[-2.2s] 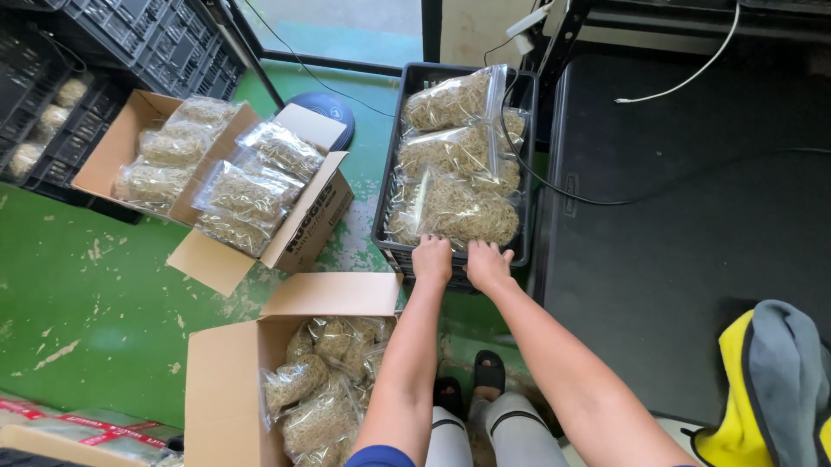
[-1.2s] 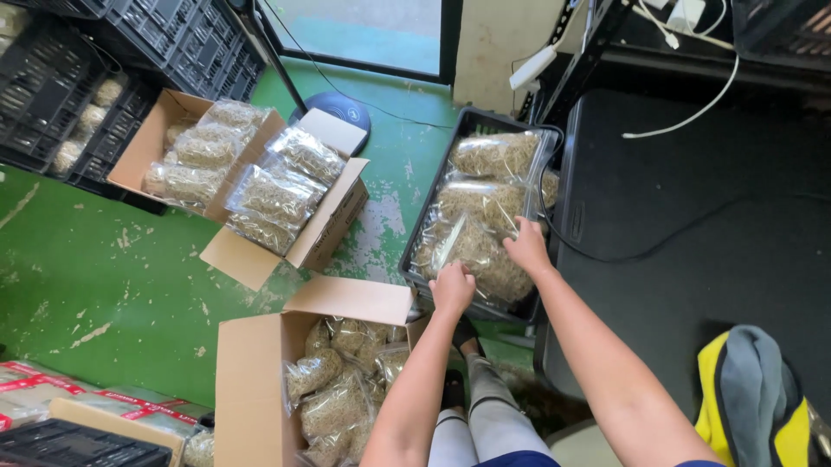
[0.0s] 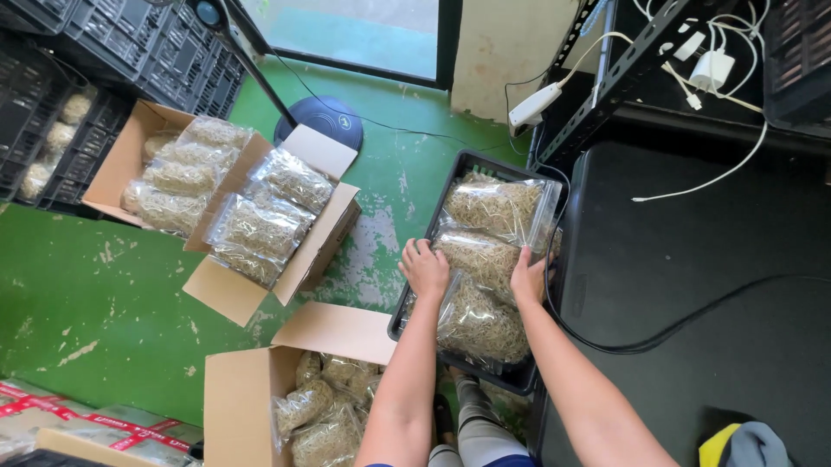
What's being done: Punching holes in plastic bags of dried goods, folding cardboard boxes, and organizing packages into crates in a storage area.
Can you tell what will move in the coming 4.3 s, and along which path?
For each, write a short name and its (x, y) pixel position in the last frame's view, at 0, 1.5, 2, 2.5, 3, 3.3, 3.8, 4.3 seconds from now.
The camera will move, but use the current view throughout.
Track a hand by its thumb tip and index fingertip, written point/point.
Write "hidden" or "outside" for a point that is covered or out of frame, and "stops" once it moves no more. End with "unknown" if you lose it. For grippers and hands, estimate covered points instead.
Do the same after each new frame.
black plastic crate: (478, 270) (385, 316) (378, 419) (374, 460) (371, 462) outside outside outside
left hand: (438, 254)/(428, 247) (320, 356)/(314, 353) (307, 459)/(305, 449) outside outside outside outside outside
right hand: (526, 248)/(549, 251) (445, 285)/(450, 275) (383, 377)/(387, 372) outside/(330, 459) (394, 406)/(407, 397) (344, 456)/(365, 448) outside outside

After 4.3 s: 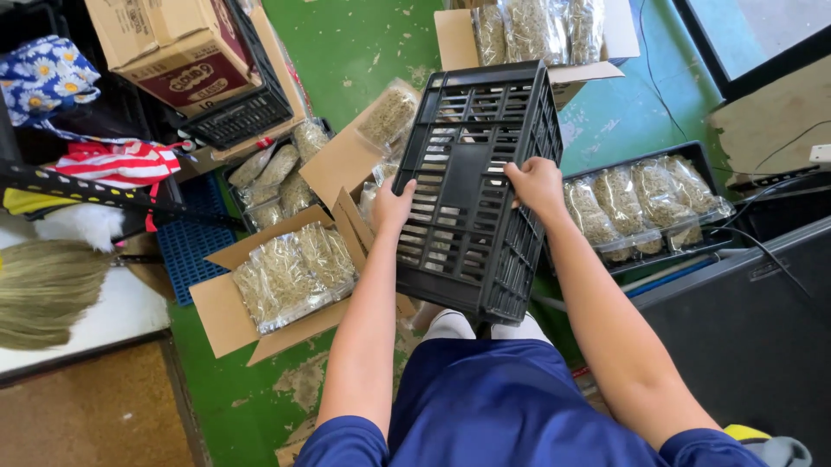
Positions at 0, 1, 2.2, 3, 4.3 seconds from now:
black plastic crate: (474, 192) (501, 185) (224, 305) (281, 423) (331, 372)
left hand: (412, 178)/(396, 177) (442, 211)/(410, 203) (248, 385)/(252, 382) outside (339, 436)/(342, 434)
right hand: (508, 168)/(516, 182) (555, 208)/(555, 215) (335, 314)/(338, 312) (401, 421)/(414, 426) (413, 387)/(427, 367)

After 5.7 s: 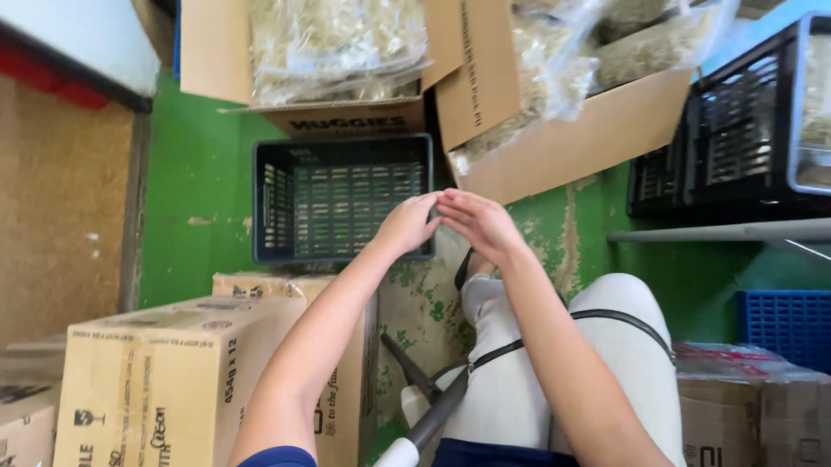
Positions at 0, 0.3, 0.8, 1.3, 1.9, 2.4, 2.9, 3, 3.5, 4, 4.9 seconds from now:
left hand: (440, 219)/(443, 200) (536, 180)/(540, 163) (677, 92)/(682, 89) (693, 125)/(705, 130) outside outside outside outside outside outside outside
right hand: (454, 197)/(446, 189) (565, 175)/(553, 161) (693, 110)/(690, 88) (718, 145)/(724, 118) outside outside outside outside outside outside outside

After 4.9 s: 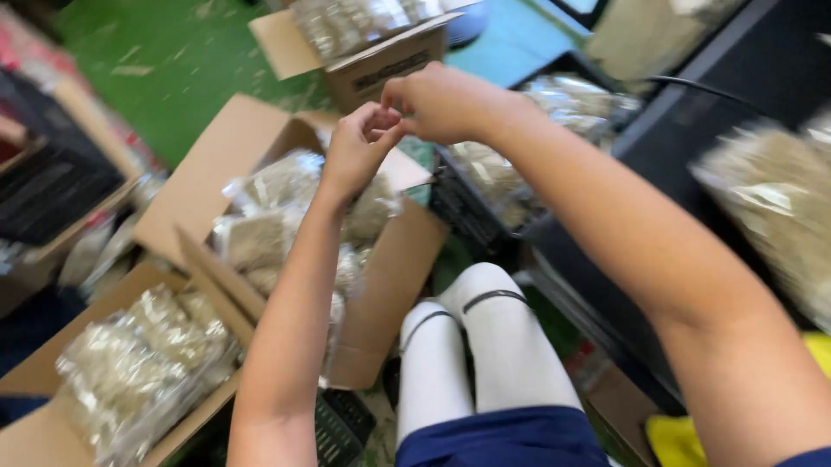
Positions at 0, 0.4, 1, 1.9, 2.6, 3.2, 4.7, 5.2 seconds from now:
clear bag of dried goods: (277, 184) (277, 184) (249, 176) outside (828, 216) stops
clear bag of dried goods: (315, 210) (315, 210) (325, 126) (803, 292) outside outside outside outside
left hand: (404, 131)/(398, 128) (299, 228)/(281, 214) (303, 219)/(285, 192) (826, 191)/outside (791, 242)/outside (730, 260)/(742, 227) (567, 7)/(572, 3) (565, 28)/(572, 29)
right hand: (406, 130)/(394, 115) (314, 206)/(320, 197) (309, 166)/(339, 146) outside/(788, 326) (824, 278)/(789, 284) (760, 235)/(764, 224) outside outside

